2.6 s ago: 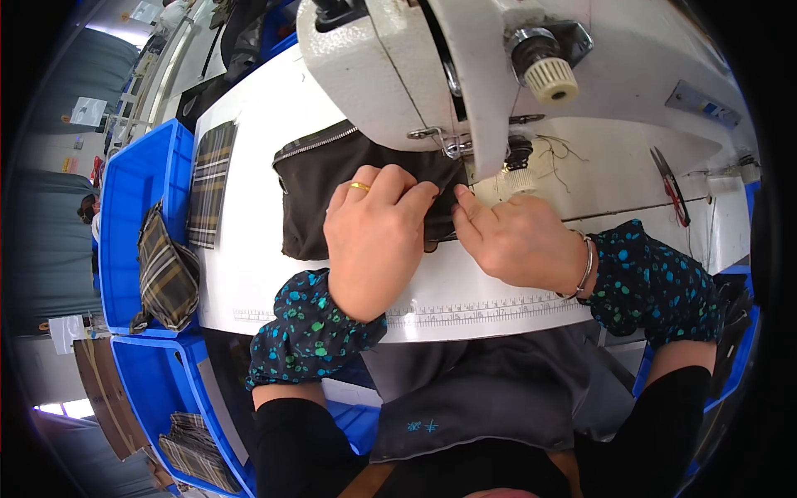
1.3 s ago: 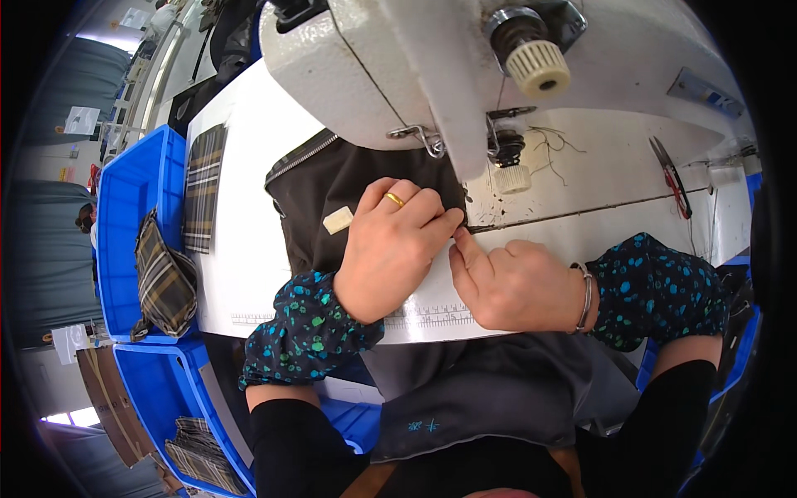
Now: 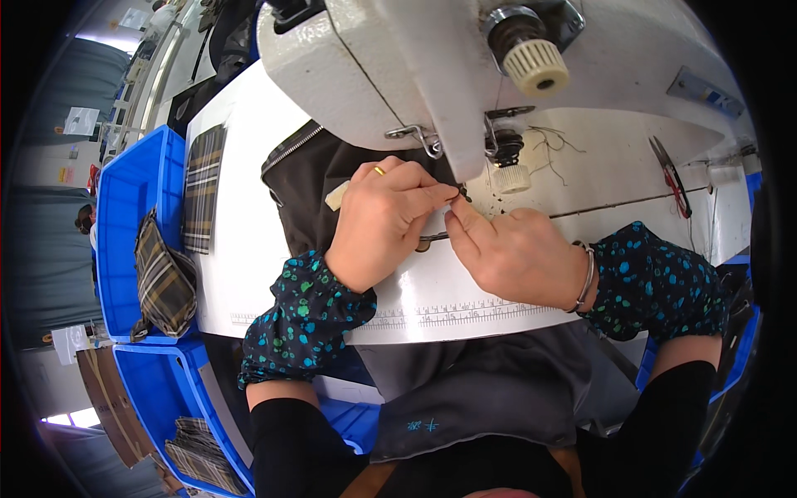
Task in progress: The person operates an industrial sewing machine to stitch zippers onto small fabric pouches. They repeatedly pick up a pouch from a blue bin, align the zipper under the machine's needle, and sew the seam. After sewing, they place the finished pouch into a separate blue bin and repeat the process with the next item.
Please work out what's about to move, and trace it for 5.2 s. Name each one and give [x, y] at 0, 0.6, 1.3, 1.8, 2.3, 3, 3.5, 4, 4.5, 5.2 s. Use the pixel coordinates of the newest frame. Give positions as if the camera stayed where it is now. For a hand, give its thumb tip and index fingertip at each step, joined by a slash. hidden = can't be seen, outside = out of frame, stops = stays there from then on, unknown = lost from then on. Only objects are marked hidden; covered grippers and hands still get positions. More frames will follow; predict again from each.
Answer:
dark brown zippered pouch: [342, 184] [343, 185] [333, 166] [331, 164] [390, 257] [400, 258] [404, 257] [397, 255] [399, 243] [388, 237]
left hand: [423, 211]/[447, 194] [421, 211]/[451, 193] [417, 181]/[442, 165] [415, 179]/[437, 162] [419, 190]/[427, 172] [432, 210]/[439, 181] [442, 205]/[440, 194] [444, 227]/[454, 209] [444, 196]/[446, 182] [324, 261]/[302, 222]
right hand: [477, 248]/[464, 216] [477, 258]/[466, 230] [478, 258]/[466, 231] [479, 259]/[467, 231] [461, 253]/[466, 237] [473, 269]/[458, 242] [477, 251]/[472, 231] [481, 279]/[466, 248] [477, 255]/[465, 226] [474, 323]/[477, 318]

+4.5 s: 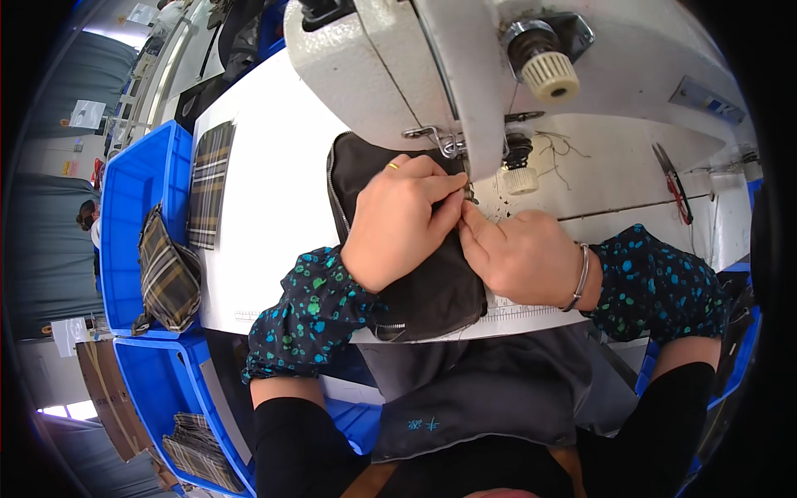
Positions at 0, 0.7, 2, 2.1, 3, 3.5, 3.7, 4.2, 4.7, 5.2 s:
dark brown zippered pouch: [406, 243] [395, 236] [394, 211] [393, 201] [394, 189] [394, 181] [391, 166] [390, 162] stops
left hand: [452, 198]/[454, 184] [331, 259]/[311, 220] [455, 241]/[473, 202] [452, 228]/[469, 191] [436, 263]/[446, 248] [437, 257]/[454, 237] [432, 227]/[451, 211] [446, 224]/[452, 209] stops
right hand: [483, 256]/[471, 227] [478, 323]/[481, 318] [492, 284]/[489, 256] [489, 271]/[487, 246] [484, 269]/[485, 259] [483, 261]/[490, 253] [479, 234]/[488, 231] [481, 220]/[487, 208] [487, 229]/[489, 225] [486, 230]/[488, 224]

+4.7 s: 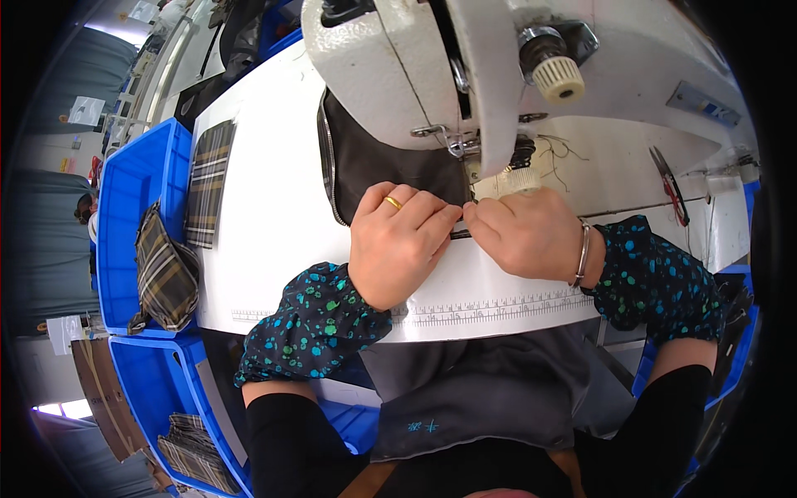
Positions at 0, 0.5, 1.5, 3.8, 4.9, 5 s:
dark brown zippered pouch: [392, 162] [392, 158] [369, 137] [685, 317] hidden hidden
left hand: [438, 222]/[453, 210] [443, 222]/[452, 207] [428, 180]/[449, 157] [480, 351]/[491, 347] [248, 191]/[248, 190] [247, 190]/[249, 187]
right hand: [486, 231]/[488, 226] [485, 231]/[487, 225] [488, 219]/[495, 216] [656, 344]/[677, 316] [610, 218]/[625, 231] [611, 217]/[625, 229]

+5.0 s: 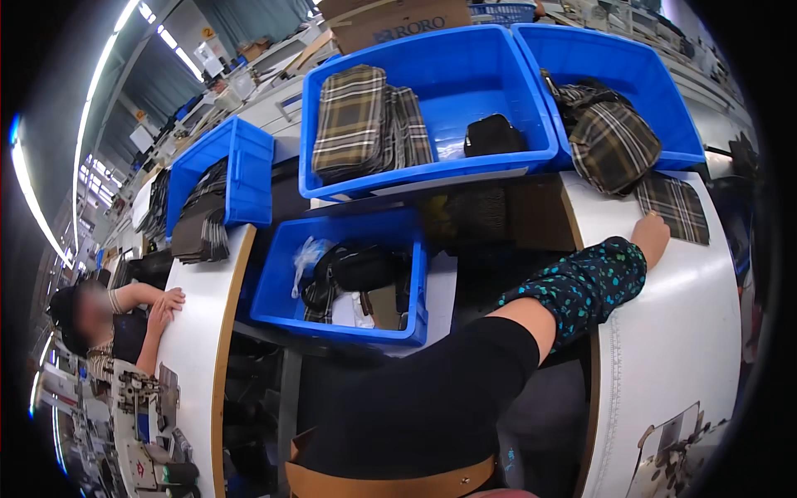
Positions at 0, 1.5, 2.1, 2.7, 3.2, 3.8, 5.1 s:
plaid fabric panel: [674, 207] [655, 398] stops
dark brown zippered pouch with plaid side: [613, 146] [613, 146] [626, 153] [627, 342] [592, 396] [554, 476] [544, 473]
left hand: [657, 236]/[658, 236] [672, 329]/[682, 311] [618, 123]/[616, 114] [625, 307]/[620, 284] [595, 378]/[587, 372] [544, 476]/[540, 475] [540, 427]/[547, 416]
right hand: outside [591, 471]/[618, 461] [590, 462]/[623, 454] [573, 466]/[612, 461] [539, 446]/[554, 448] [552, 490]/[556, 491] outside

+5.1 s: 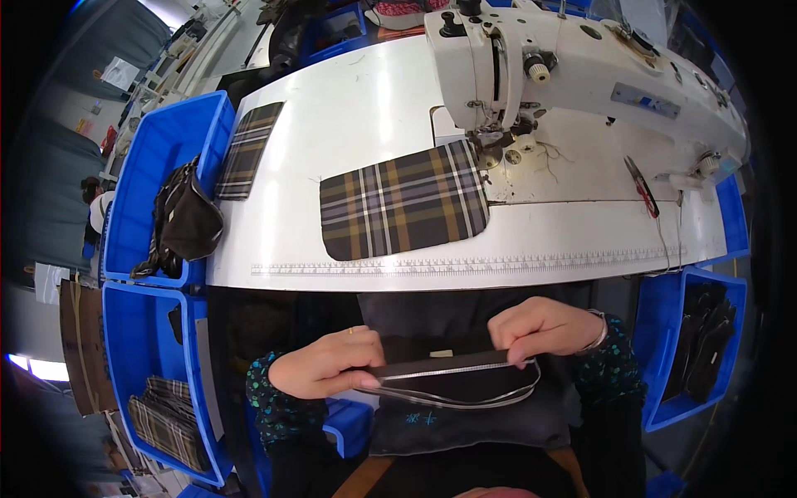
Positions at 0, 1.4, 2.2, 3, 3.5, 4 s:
plaid fabric panel: [403, 202] [416, 217] [416, 230] [416, 233] [418, 233] [421, 210]
dark brown zippered pouch with plaid side: [446, 370] [441, 176] [431, 185] [431, 183] [424, 186] [424, 169]
left hand: [378, 387]/[373, 374] [461, 170]/[453, 157] [460, 186]/[454, 177] [466, 179]/[456, 176] [463, 182]/[451, 178] [470, 153]/[467, 145]
right hand: [507, 362]/[522, 364] [480, 233]/[478, 215] [487, 243]/[485, 220] [489, 237]/[484, 215] [490, 234]/[487, 214] [500, 208]/[488, 187]

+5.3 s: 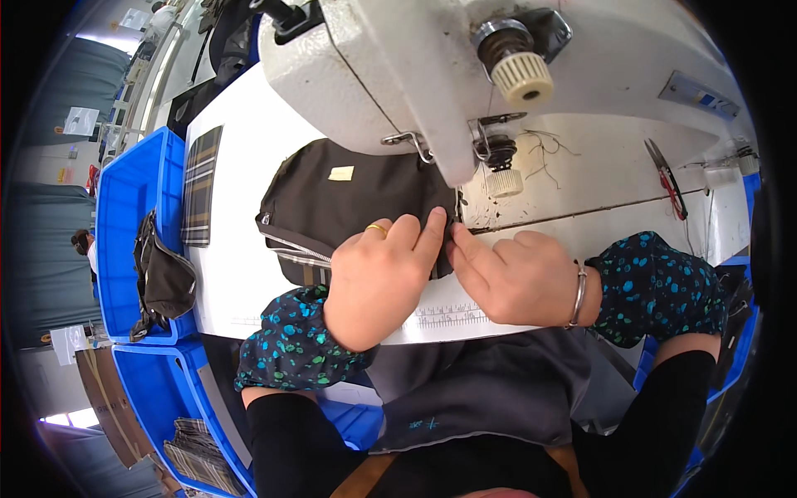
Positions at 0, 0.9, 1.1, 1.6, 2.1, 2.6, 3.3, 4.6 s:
plaid fabric panel: [355, 234] [349, 223] [348, 220] [349, 220] [346, 221] [345, 216] [345, 213] hidden
dark brown zippered pouch with plaid side: [357, 205] [352, 193] [353, 194] [354, 197] [350, 193] [347, 188] [347, 185] [333, 211]
left hand: [418, 247]/[438, 211] [429, 216]/[440, 198] [435, 209]/[434, 202] [432, 224]/[444, 192] [443, 214]/[445, 208] [422, 220]/[432, 202] [425, 216]/[447, 195] [424, 193]/[433, 175]
right hand: [481, 274]/[468, 248] [474, 257]/[467, 232] [470, 262]/[463, 234] [470, 263]/[463, 236] [470, 256]/[464, 230] [471, 249]/[459, 222] [472, 251]/[465, 233] [468, 232]/[450, 210]

